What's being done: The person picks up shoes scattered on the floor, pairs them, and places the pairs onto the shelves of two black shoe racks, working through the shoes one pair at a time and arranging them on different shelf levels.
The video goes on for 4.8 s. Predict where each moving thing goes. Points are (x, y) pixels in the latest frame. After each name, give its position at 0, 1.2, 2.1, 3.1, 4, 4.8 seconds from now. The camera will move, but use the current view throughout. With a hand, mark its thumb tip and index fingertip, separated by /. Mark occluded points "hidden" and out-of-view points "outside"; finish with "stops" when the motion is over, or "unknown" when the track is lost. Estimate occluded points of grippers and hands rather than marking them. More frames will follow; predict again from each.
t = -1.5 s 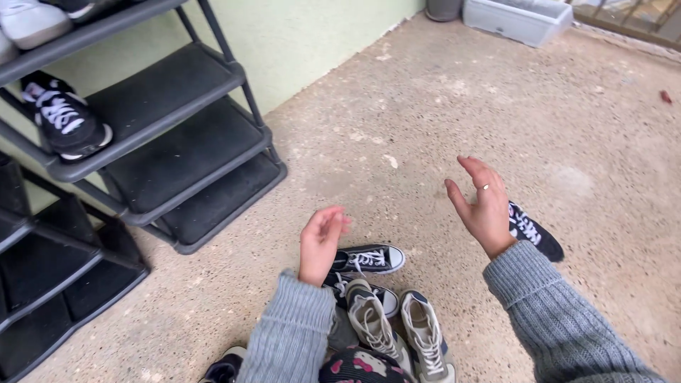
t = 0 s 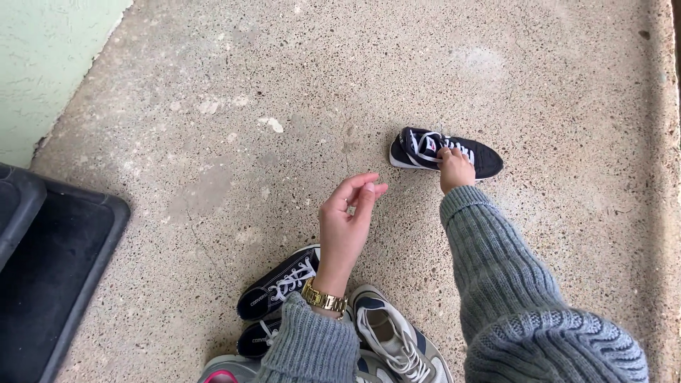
black Nike sneaker with white swoosh: (444, 153) (433, 381) outside outside hidden outside
left hand: (373, 190)/(380, 178) (434, 364)/(347, 215) (272, 375)/(244, 262) outside/(92, 360) outside outside
right hand: (437, 165)/(439, 158) (498, 229)/(504, 191) (673, 273)/(658, 217) (349, 295)/(339, 287) outside outside

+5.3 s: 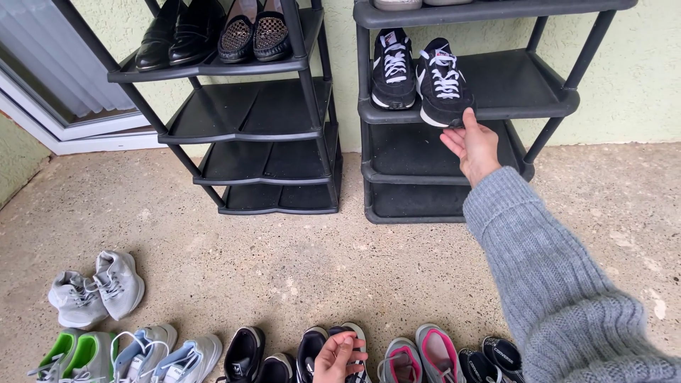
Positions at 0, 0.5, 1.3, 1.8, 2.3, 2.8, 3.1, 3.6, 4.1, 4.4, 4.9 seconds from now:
black Nike sneaker with white swoosh: (444, 85) (442, 86) (433, 73) stops
left hand: (350, 340)/(356, 334) (353, 339)/(358, 337) (370, 330)/(375, 329) (364, 327)/(370, 326) (433, 319)/(439, 315) outside outside outside outside outside outside
right hand: (468, 108)/(464, 121) (450, 165)/(443, 139) (438, 139)/(435, 109) (462, 165)/(461, 148) (561, 307)/(580, 285) outside outside outside outside outside outside

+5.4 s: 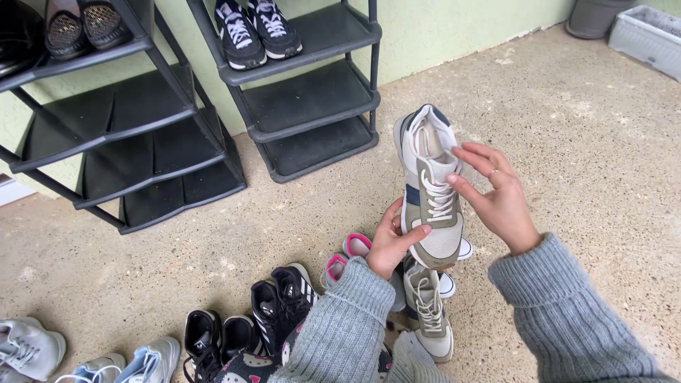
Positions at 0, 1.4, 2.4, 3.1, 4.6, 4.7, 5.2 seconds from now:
beige and white sneaker with navy stripe: (431, 186) (378, 51) outside outside hidden hidden hidden
left hand: (430, 229)/(404, 199) (339, 188)/(345, 186) (311, 187)/(321, 187) (320, 182)/(330, 181) (384, 200)/(387, 183) (392, 203)/(394, 185) (408, 219)/(411, 201)
right hand: (449, 180)/(456, 151) (399, 97)/(399, 100) (357, 22)/(357, 33) (355, 60)/(351, 38) (467, 166)/(481, 151) (473, 182)/(489, 167) (444, 260)/(463, 246)

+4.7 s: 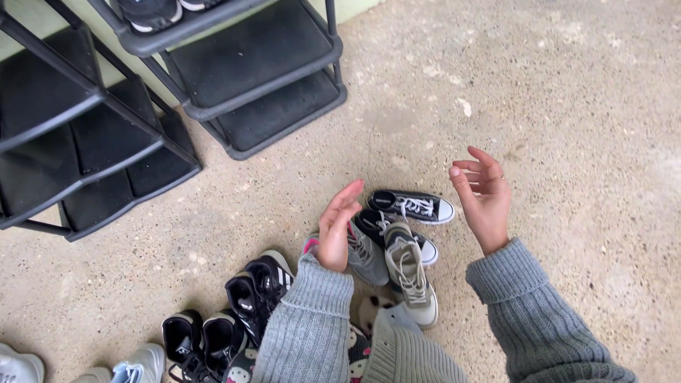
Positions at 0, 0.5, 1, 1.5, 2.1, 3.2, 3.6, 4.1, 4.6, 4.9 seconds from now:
beige and white sneaker with navy stripe: (410, 277) (410, 277) (413, 281) (434, 240) (435, 188) (393, 161) (371, 114) outside outside outside
left hand: (356, 207)/(357, 183) (374, 233)/(377, 208) (372, 238)/(373, 211) (389, 228)/(381, 199) (405, 217)/(383, 186) (386, 200)/(366, 174) (342, 189)/(343, 181) (323, 180)/(325, 176) (312, 158)/(313, 150) (315, 138)/(319, 132)
right hand: (451, 172)/(469, 152) (422, 248)/(443, 228) (417, 260)/(422, 254) (445, 204)/(445, 195) (461, 121)/(459, 117) (419, 211)/(421, 210) (418, 157)/(418, 163) (350, 54)/(355, 68) outside outside

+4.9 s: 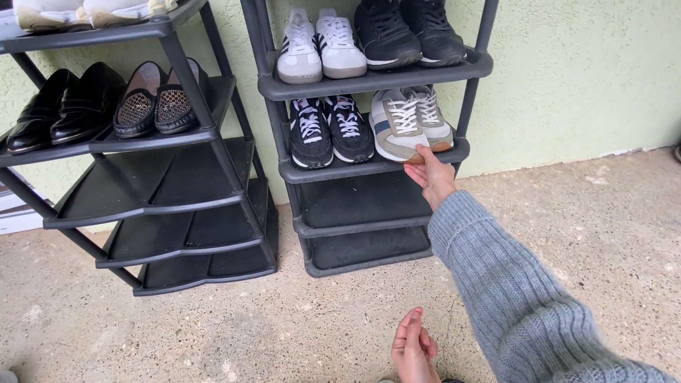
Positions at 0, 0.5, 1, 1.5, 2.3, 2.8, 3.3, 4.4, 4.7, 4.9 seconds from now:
left hand: (415, 316)/(420, 309) (400, 319)/(404, 311) (400, 322)/(404, 316) (405, 325)/(410, 321) (401, 329)/(406, 323) (423, 382)/(428, 375) outside outside outside outside
right hand: (416, 144)/(414, 155) (405, 128)/(406, 139) (399, 143)/(416, 128) (398, 153)/(387, 144) (415, 183)/(411, 175) (483, 296)/(483, 290) outside outside outside outside

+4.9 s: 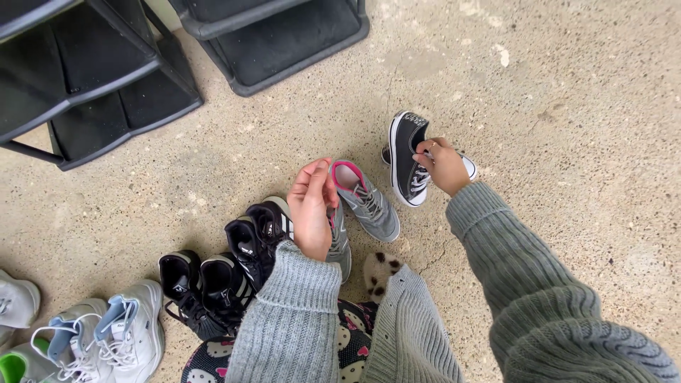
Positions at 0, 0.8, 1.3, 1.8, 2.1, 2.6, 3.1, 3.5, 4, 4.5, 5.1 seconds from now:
black Converse sneaker with white toe cap: (411, 159) (413, 60) (371, 55) (362, 57) (344, 57) (278, 11) outside outside outside outside outside
left hand: (322, 165)/(328, 162) (410, 141)/(379, 114) (382, 122)/(368, 109) (369, 118)/(357, 109) (345, 111)/(338, 107) (305, 119)/(302, 113) (277, 106)/(274, 101) (270, 107)/(270, 103) (282, 99)/(281, 95) (265, 114)/(263, 110) (257, 97)/(257, 92)
right hand: (415, 158)/(417, 152) (427, 43)/(436, 32) (485, 87)/(486, 76) (414, 133)/(409, 134) (395, 118)/(395, 122) (322, 47)/(329, 59) (250, 21)/(263, 33) (231, 11)/(240, 25) (244, 60)/(233, 33) (221, 49)/(220, 16) (281, 55)/(279, 38)

